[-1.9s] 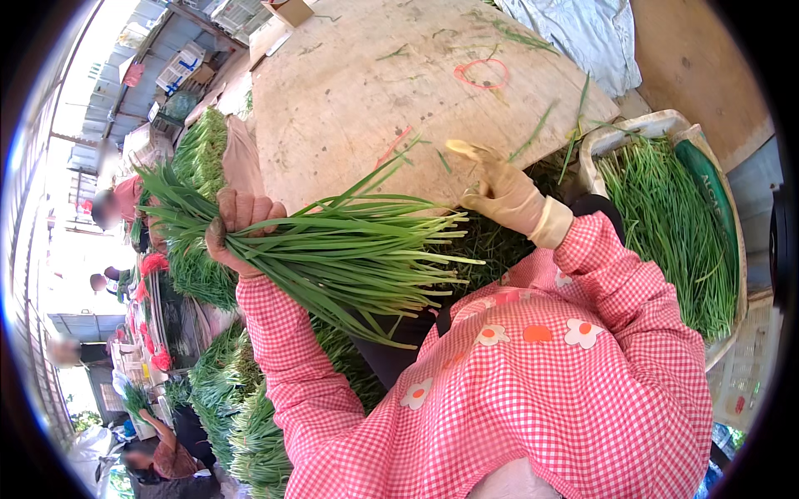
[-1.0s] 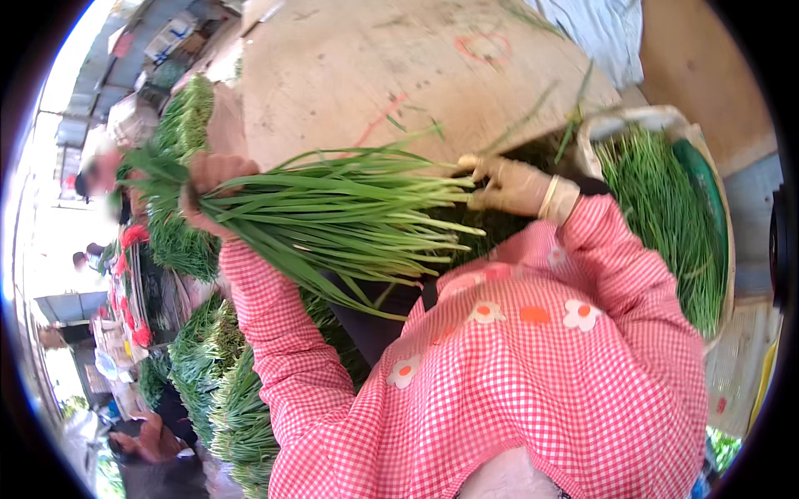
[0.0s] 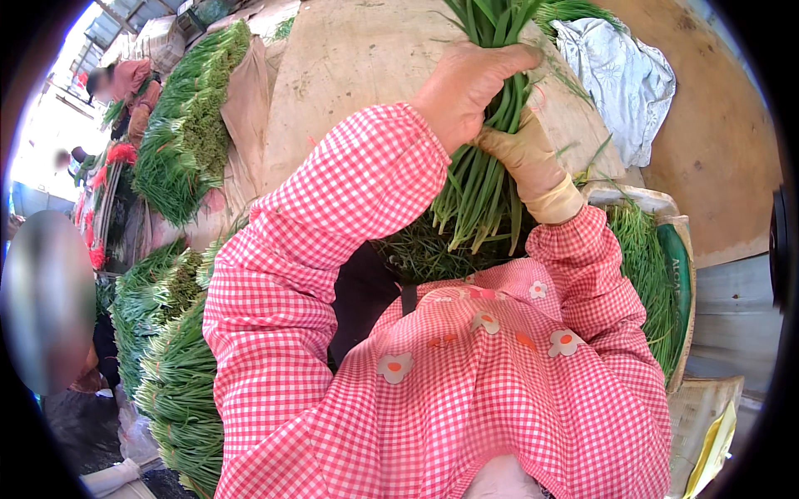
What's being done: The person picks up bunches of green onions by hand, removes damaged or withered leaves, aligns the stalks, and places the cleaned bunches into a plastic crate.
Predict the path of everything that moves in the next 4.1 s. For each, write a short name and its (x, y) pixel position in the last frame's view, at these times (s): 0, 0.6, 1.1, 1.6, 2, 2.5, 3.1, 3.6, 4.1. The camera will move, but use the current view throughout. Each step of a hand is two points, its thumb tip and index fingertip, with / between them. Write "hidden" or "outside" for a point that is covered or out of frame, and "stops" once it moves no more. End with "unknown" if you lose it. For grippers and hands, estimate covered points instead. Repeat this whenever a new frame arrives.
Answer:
bunch of green onions: (489, 112) (475, 158) (450, 173) (470, 175) (468, 174) (470, 171) (478, 170) (478, 173) (486, 177)
left hand: (537, 55)/(537, 52) (428, 209)/(465, 214) (456, 218)/(478, 218) (478, 245)/(483, 226) (482, 238)/(486, 224) (480, 233)/(486, 217) (499, 236)/(475, 204) (471, 239)/(487, 217) (488, 241)/(494, 217)
right hand: (469, 132)/(474, 95) (466, 120)/(461, 125) (506, 177)/(511, 165) (486, 216)/(483, 209) (491, 214)/(472, 231) (489, 217)/(468, 255) (467, 227)/(470, 221) (479, 234)/(482, 219) (496, 221)/(494, 224)

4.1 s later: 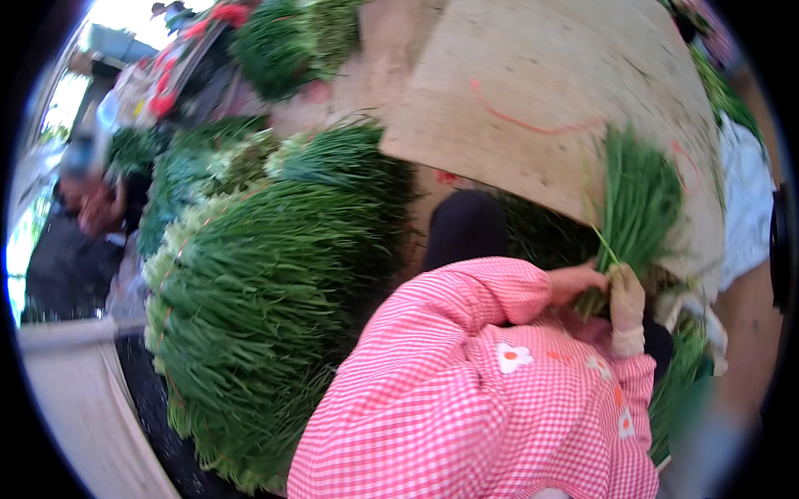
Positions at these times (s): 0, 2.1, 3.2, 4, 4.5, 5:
bunch of green onions: (630, 225) (620, 216) (618, 211) (620, 212) (627, 209) (620, 218)
left hand: (605, 289)/(617, 266) (601, 256)/(614, 265) (605, 276)/(608, 262) (602, 281)/(605, 267) (602, 286)/(607, 268) (589, 255)/(600, 270)
right hand: (616, 271)/(611, 270) (605, 286)/(603, 290) (621, 249)/(627, 251) (693, 256)/(696, 258) (600, 267)/(601, 255) (624, 269)/(604, 262)

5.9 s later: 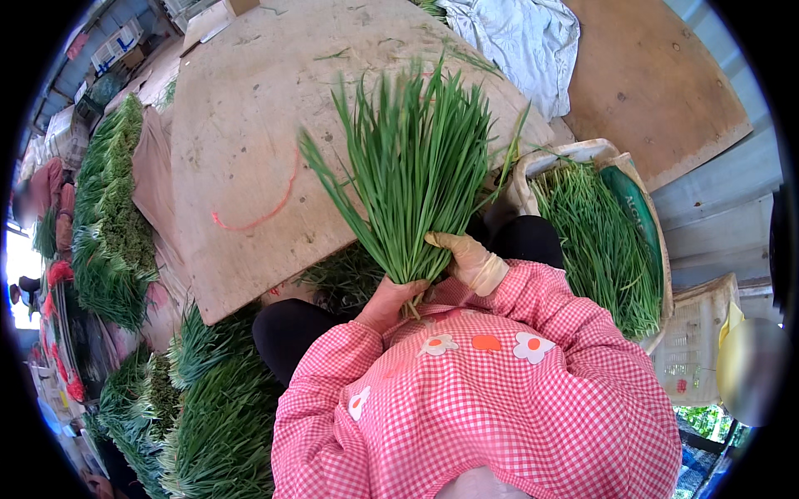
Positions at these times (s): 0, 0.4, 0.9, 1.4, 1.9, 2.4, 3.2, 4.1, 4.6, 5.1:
bunch of green onions: (407, 187) (390, 186) (397, 187) (400, 185) (396, 184) (395, 182) (402, 183) (405, 184) (362, 177) (389, 175)
left hand: (429, 282)/(430, 265) (416, 275)/(415, 260) (418, 278)/(415, 266) (421, 279)/(420, 263) (420, 278)/(419, 265) (421, 276)/(419, 265) (421, 279)/(421, 267) (421, 275)/(422, 264) (401, 256)/(400, 244) (414, 270)/(413, 258)
right hand: (429, 236)/(419, 224) (433, 294)/(433, 298) (404, 176)/(416, 158) (413, 158)/(428, 157) (428, 157)/(426, 155) (432, 150)/(424, 154) (510, 105)/(498, 94) (471, 153)/(456, 158) (434, 269)/(427, 249) (477, 150)/(471, 145)

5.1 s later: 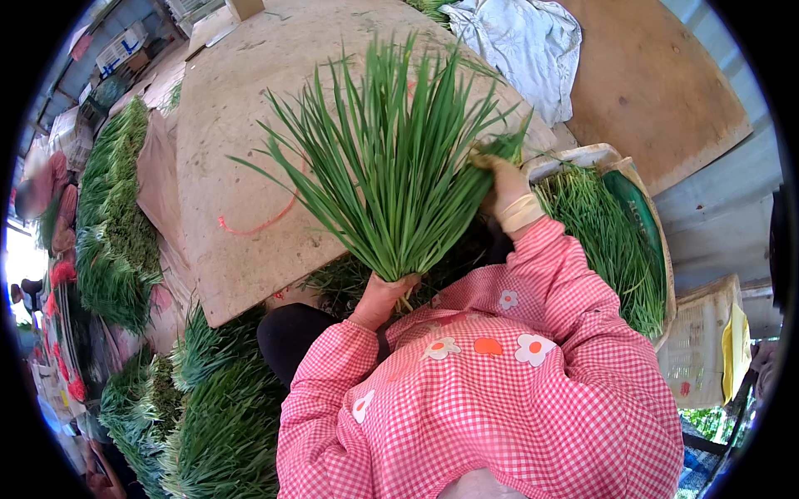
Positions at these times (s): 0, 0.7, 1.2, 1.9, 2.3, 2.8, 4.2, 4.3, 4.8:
bunch of green onions: (393, 181) (389, 180) (391, 181) (393, 179) (395, 176) (377, 184) (456, 99) (449, 94) (420, 132)
left hand: (418, 275)/(417, 263) (422, 267)/(421, 260) (427, 264)/(423, 254) (427, 269)/(425, 255) (428, 270)/(424, 257) (415, 258)/(411, 248) (441, 209)/(394, 136) (433, 188)/(384, 124) (437, 222)/(412, 160)
right hand: (480, 156)/(474, 150) (438, 223)/(444, 223) (413, 250)/(415, 253) (418, 205)/(419, 203) (408, 210)/(413, 213) (425, 330)/(424, 331) (418, 173)/(413, 141) (411, 166)/(403, 135) (424, 197)/(415, 180)

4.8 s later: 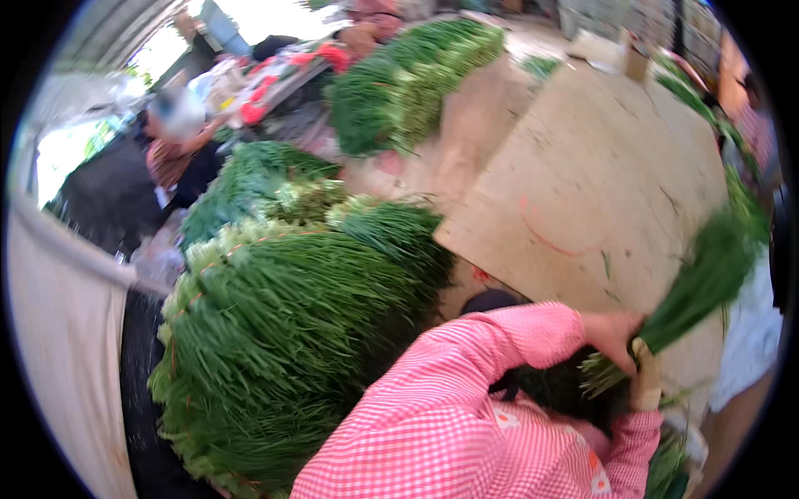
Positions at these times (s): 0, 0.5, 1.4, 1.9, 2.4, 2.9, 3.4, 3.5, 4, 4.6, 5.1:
bunch of green onions: (677, 312) (595, 301) (581, 277) (578, 274) (577, 270) (577, 274) (577, 263) (579, 265) (580, 268) (585, 270) (579, 273)
left hand: (629, 372)/(657, 322) (608, 304)/(620, 293) (593, 265)/(594, 263) (590, 261)/(589, 261) (588, 257)/(588, 257) (589, 262)/(589, 261) (592, 268)/(593, 268) (594, 274)/(594, 272) (594, 269)/(594, 266) (598, 281)/(599, 270) (591, 273)/(595, 262)
right hand: (634, 348)/(639, 331) (593, 366)/(559, 361) (629, 397)/(634, 389) (595, 377)/(601, 356) (554, 432)/(554, 433) (581, 386)/(585, 382) (581, 397)/(595, 377) (574, 384)/(590, 360) (604, 401)/(614, 383) (599, 373)/(606, 379) (596, 418)/(602, 416)

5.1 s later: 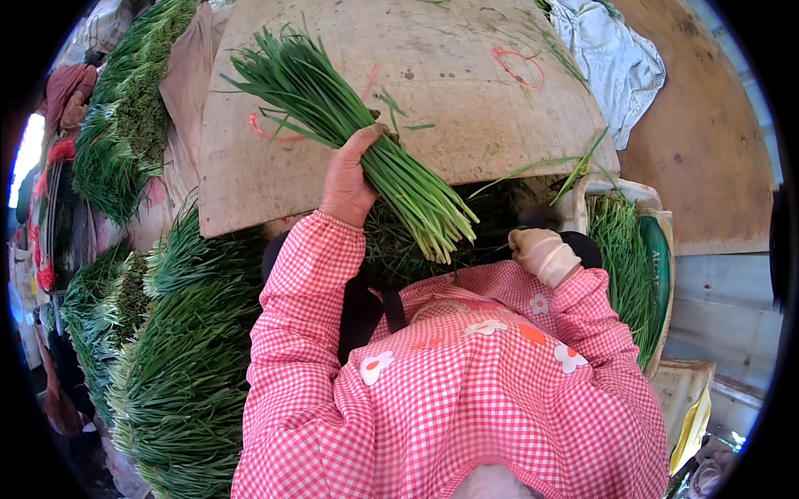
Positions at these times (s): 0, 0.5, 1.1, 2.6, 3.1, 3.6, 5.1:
bunch of green onions: (362, 140) (416, 138) (453, 148) (426, 142) (439, 144) (462, 132) (488, 147)
left hand: (376, 129)/(374, 114) (439, 147)/(441, 140) (452, 204)/(437, 178) (444, 212)/(442, 198) (450, 224)/(450, 206) (455, 235)/(456, 212) (462, 194)/(464, 179)
right hand: (514, 252)/(518, 245) (442, 263)/(428, 229) (448, 226)/(439, 228) (460, 213)/(471, 195) (466, 201)/(481, 181) (488, 186)/(491, 185) (503, 215)/(460, 197)

